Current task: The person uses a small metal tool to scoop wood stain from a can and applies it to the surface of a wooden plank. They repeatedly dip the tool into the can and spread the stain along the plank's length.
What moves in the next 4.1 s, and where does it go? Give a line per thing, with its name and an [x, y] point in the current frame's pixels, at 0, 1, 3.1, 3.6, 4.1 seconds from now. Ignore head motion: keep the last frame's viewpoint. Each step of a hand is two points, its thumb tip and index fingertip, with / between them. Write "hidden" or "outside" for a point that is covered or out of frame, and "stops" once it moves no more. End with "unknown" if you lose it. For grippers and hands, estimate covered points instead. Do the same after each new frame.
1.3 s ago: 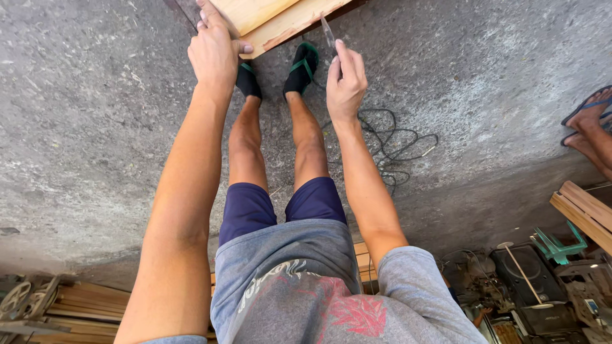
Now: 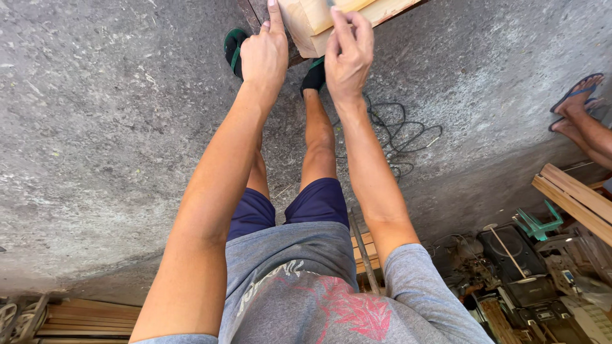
small metal tool with dark handle: [333, 8] [339, 10] outside outside [605, 9]
right hand: [335, 29]/[335, 6] [335, 28]/[334, 4] outside outside [583, 37]/[609, 17]

